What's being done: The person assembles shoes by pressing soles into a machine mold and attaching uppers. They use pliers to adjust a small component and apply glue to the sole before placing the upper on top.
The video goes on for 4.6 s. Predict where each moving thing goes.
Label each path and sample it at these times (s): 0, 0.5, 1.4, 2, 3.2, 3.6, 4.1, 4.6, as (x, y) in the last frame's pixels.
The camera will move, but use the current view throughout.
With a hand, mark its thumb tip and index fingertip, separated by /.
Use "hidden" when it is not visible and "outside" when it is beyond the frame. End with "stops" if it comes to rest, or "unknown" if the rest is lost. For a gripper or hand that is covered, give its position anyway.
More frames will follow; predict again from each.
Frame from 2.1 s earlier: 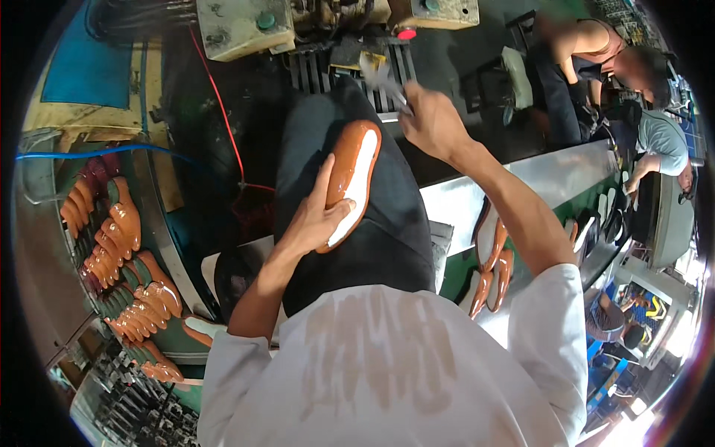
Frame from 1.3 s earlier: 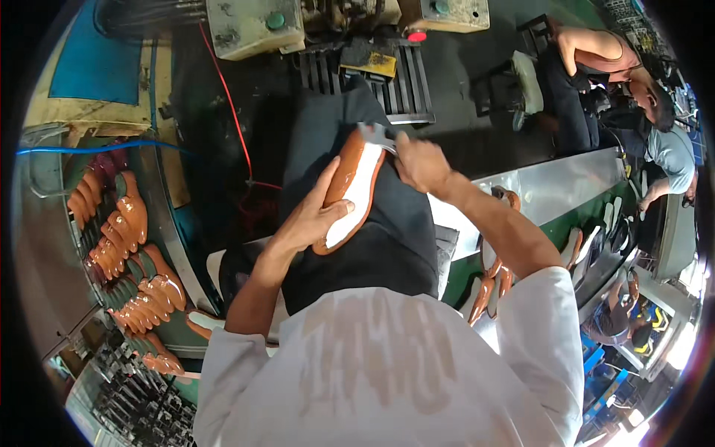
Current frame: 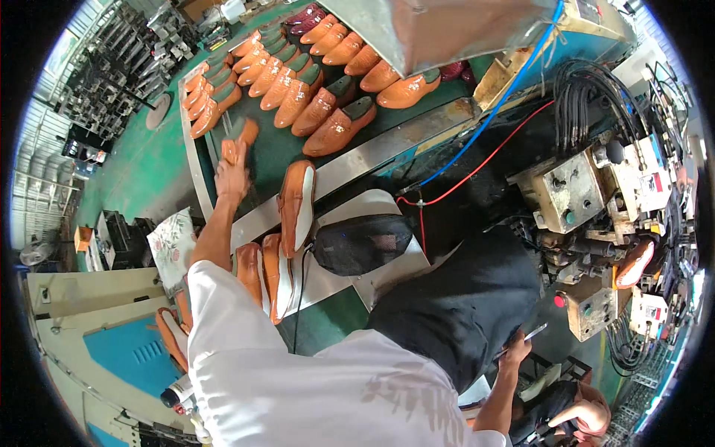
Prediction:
brown leather shoe on a last: (239, 143) (231, 121) hidden hidden hidden hidden hidden hidden
metal lasting pliers: (527, 336) (525, 371) (450, 403) (456, 400) stops
brown leather shoe on a last: (403, 436) (403, 436) (403, 436) (374, 415) (514, 346) (510, 349) (544, 346) (521, 349)
left hand: (242, 170)/(240, 142) (213, 150)/(228, 129) (451, 192)/(457, 192) (497, 359)/(499, 361) (543, 318)/(549, 317) (541, 322)/(547, 326) (543, 330)/(570, 344) (508, 361)/(549, 354)
right hand: (519, 329)/(518, 329) (520, 362)/(516, 364) (443, 397)/(444, 402) (357, 410)/(358, 429) (493, 347)/(497, 344) (492, 349)/(493, 344) (507, 344)/(536, 350) (504, 335)/(531, 339)

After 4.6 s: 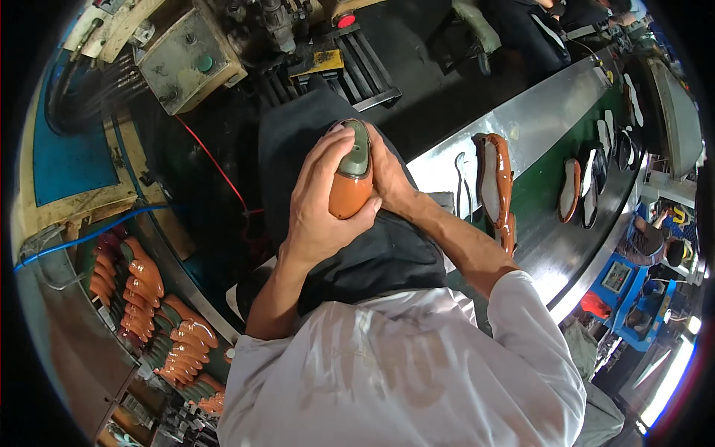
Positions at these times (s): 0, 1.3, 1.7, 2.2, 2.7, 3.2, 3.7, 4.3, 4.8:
brown leather shoe on a last: hidden outside outside (131, 119) (178, 90) (194, 29) (199, 28) (199, 236) (206, 401)
brown leather shoe on a last: (351, 170) outside outside outside outside hidden hidden outside outside
left hand: (366, 199)/(351, 135) outside outside (152, 185)/(158, 129) (188, 164)/(202, 123) (221, 133)/(224, 106) (249, 106)/(214, 80) (243, 231)/(205, 204) (221, 374)/(203, 382)
right hand: (344, 172)/(354, 122) (365, 61)/(352, 12) outside outside outside outside outside (195, 183)/(190, 146) (196, 209)/(198, 199)

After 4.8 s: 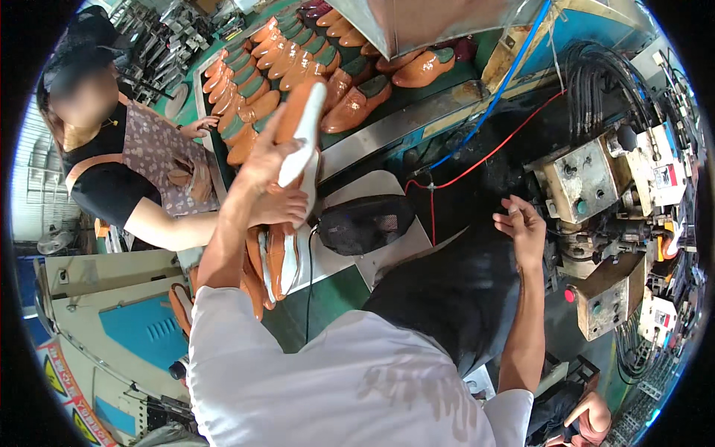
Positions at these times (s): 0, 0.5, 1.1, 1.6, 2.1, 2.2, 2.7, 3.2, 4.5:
brown leather shoe on a last: (299, 132) (292, 172) hidden hidden hidden hidden hidden hidden hidden
brown leather shoe on a last: hidden hidden hidden (369, 395) (394, 421) (428, 418) (515, 343) (543, 328) (526, 321)
left hand: (304, 145)/(287, 108) (289, 183)/(276, 152) (346, 144)/(353, 125) (533, 332)/(539, 336) (482, 399)/(489, 404) (486, 410)/(495, 414) (549, 318)/(557, 319) (538, 318)/(571, 321) (540, 300)/(542, 288)
right hand: (512, 205)/(508, 197) (507, 237)/(503, 233) (541, 304)/(539, 296) (353, 407)/(356, 419) (396, 419)/(388, 419) (426, 418)/(419, 418) (501, 350)/(508, 343) (511, 329)/(542, 339) (487, 332)/(517, 321)

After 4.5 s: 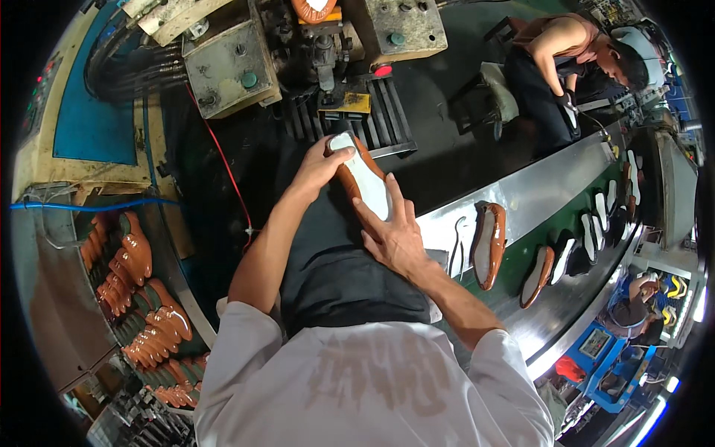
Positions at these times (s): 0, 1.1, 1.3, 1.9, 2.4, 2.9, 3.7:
brown leather shoe on a last: (314, 8) outside (241, 46) (261, 131) (275, 98) (259, 114) (221, 393)
brown leather shoe on a last: (363, 182) outside outside outside hidden hidden outside
left hand: (349, 147)/(341, 134) outside (216, 70)/(236, 53) (256, 180)/(242, 130) (288, 139)/(247, 104) (267, 139)/(238, 119) (233, 388)/(221, 399)
right hand: (369, 234)/(355, 201) (358, 40)/outside (316, 8)/outside (299, 20)/outside outside outside (270, 184)/(273, 181)

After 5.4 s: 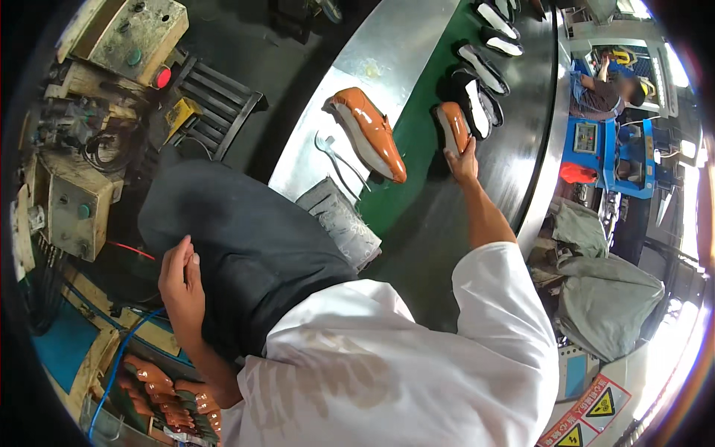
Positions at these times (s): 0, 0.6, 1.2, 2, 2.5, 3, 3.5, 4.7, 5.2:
brown leather shoe on a last: (58, 113) (58, 113) (58, 113) (58, 113) (58, 113) (58, 113) (58, 113) (114, 268) (166, 249)
brown leather shoe on a last: (452, 129) (150, 345) (82, 350) (87, 344) (82, 345) (98, 293) (73, 268) hidden hidden
left hand: (192, 256)/(189, 237) (251, 111)/(247, 75) (136, 261)/(104, 244) (198, 266)/(148, 241) (174, 258)/(126, 222) (156, 190)/(148, 181) (144, 185)/(148, 178) (109, 308)/(98, 268) (160, 272)/(149, 254)
right hand: (448, 152)/(474, 139) (331, 172)/(339, 137) (194, 252)/(173, 193) (209, 239)/(182, 190) (197, 238)/(170, 178) (231, 238)/(191, 231) (218, 232)/(185, 222) (56, 154)/(33, 148) (105, 151)/(107, 127)

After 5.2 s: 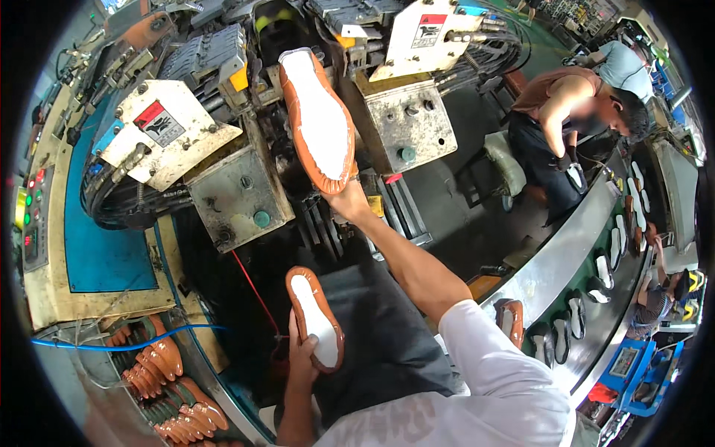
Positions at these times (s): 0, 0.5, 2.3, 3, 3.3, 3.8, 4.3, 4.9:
brown leather shoe on a last: (315, 318) (311, 317) (317, 288) outside outside outside hidden hidden
brown leather shoe on a last: (318, 121) (274, 58) stops
left hand: (315, 342)/(296, 309) (315, 339)/(293, 308) (321, 326)/(284, 285) outside outside outside outside (384, 347)/(391, 334)
right hand: (324, 200)/(330, 175) (337, 213)/(344, 185) (260, 214)/(273, 151) (275, 331)/(274, 318) (295, 305)/(294, 297) (302, 285)/(297, 280) (325, 313)/(315, 306) (463, 353)/(459, 348)

